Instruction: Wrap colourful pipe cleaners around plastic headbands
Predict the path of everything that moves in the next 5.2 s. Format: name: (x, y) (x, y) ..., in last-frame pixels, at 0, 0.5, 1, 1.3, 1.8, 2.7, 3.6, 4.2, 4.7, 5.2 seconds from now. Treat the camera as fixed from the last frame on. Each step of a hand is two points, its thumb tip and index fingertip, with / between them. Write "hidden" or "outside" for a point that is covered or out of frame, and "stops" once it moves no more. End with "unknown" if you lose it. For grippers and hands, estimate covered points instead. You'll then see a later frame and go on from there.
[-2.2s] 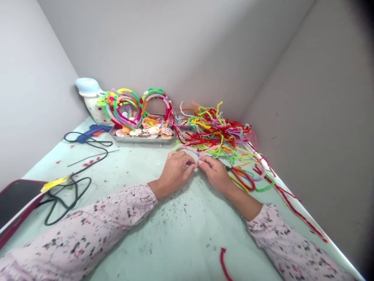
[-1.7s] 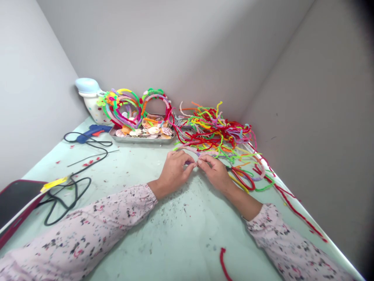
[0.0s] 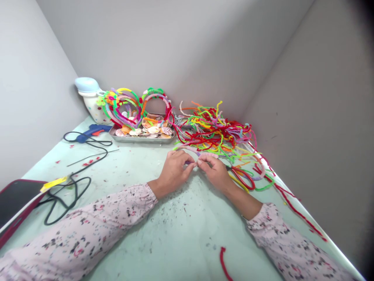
light pink pipe cleaner: (206, 155) (205, 152) (205, 152) (205, 152) (204, 152) (205, 151) (202, 152) (200, 151) (192, 148) (191, 152)

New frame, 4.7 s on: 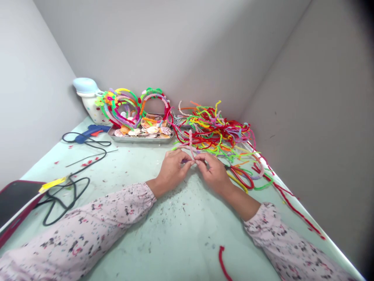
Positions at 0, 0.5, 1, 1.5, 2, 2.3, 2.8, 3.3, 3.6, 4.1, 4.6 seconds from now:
light pink pipe cleaner: (191, 148) (190, 151) (190, 154) (192, 162) stops

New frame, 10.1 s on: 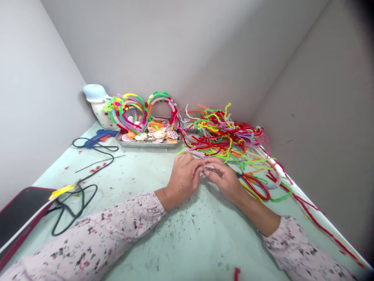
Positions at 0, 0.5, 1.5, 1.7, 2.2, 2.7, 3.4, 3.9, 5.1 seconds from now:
right hand: (206, 171)/(201, 173) (207, 169)/(203, 176) (207, 172)/(200, 172) (206, 172)/(202, 170) (207, 169)/(206, 164) stops

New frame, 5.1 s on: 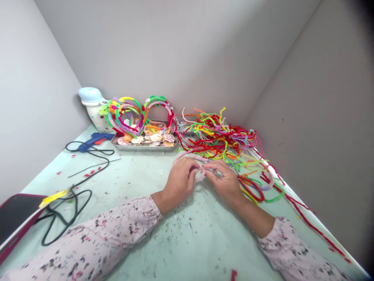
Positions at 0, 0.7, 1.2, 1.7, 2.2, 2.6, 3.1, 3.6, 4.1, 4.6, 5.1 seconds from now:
light pink pipe cleaner: (200, 176) (205, 187) (209, 191) (215, 184) (216, 180) (220, 175) (216, 164) (212, 159) (209, 157) stops
left hand: (197, 169)/(200, 170) (198, 172)/(200, 170) (199, 172)/(201, 172) (199, 172)/(200, 173) (200, 173)/(201, 173) (200, 174)/(200, 174) (200, 174)/(201, 174) (201, 175)/(201, 176) stops
right hand: (204, 171)/(203, 168) (204, 171)/(202, 169) (204, 172)/(202, 170) (204, 172)/(203, 172) (204, 172)/(204, 174) (204, 173)/(204, 174) (206, 172)/(205, 175) (205, 172)/(204, 175) stops

